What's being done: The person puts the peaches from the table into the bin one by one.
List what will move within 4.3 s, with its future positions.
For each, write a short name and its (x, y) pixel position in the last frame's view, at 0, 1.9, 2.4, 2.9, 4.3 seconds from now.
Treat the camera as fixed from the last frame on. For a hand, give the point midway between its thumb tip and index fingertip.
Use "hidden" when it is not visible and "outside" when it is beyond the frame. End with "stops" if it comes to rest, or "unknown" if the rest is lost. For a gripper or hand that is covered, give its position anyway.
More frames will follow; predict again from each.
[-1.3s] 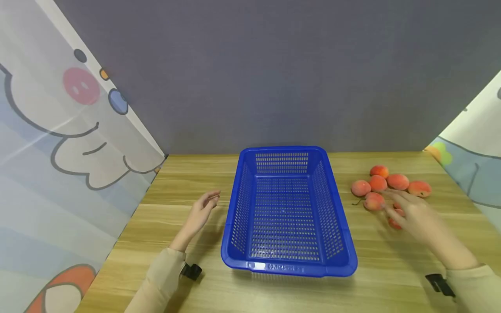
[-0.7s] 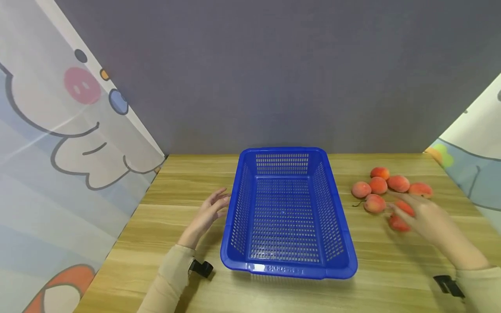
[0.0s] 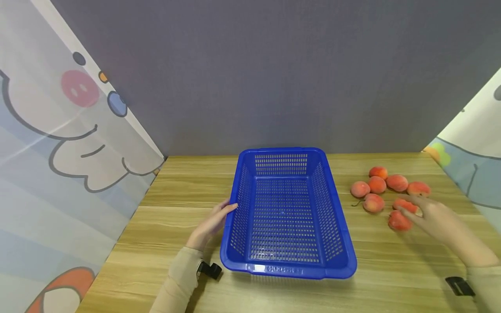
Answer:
red peach: (399, 221) hidden hidden (390, 195) hidden

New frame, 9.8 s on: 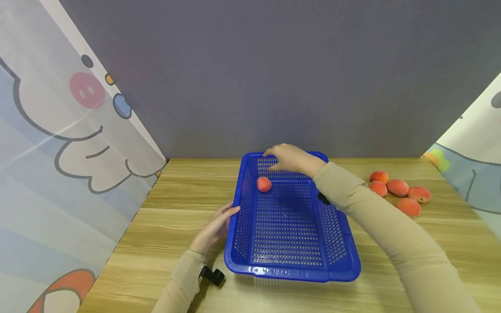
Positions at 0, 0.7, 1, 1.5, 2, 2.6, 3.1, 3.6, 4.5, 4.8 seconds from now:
right hand: (266, 163) (313, 154) (332, 158) (355, 166) (370, 177) (378, 194) (375, 207) unknown

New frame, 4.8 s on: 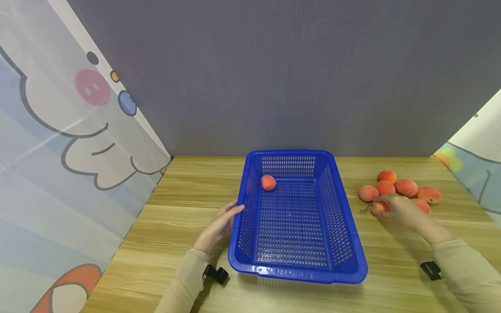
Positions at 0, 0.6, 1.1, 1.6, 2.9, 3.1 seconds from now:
peach with a stem: (380, 208) (382, 204) (384, 191) (382, 179) (326, 143) hidden
right hand: (396, 204) (387, 199) (384, 193) (384, 181) (327, 144) unknown

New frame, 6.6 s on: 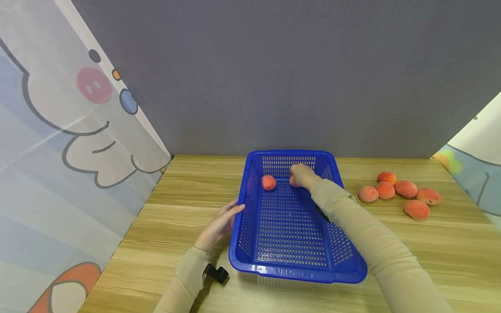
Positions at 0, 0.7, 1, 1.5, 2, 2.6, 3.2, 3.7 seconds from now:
right hand: (296, 181) (295, 181) (294, 181) (290, 174) (295, 170) (311, 161) (336, 158) (359, 166)

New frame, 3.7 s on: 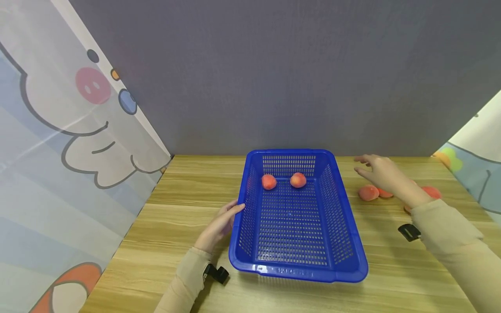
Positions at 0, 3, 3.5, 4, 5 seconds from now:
pink peach: (369, 192) hidden hidden (364, 183) (360, 167)

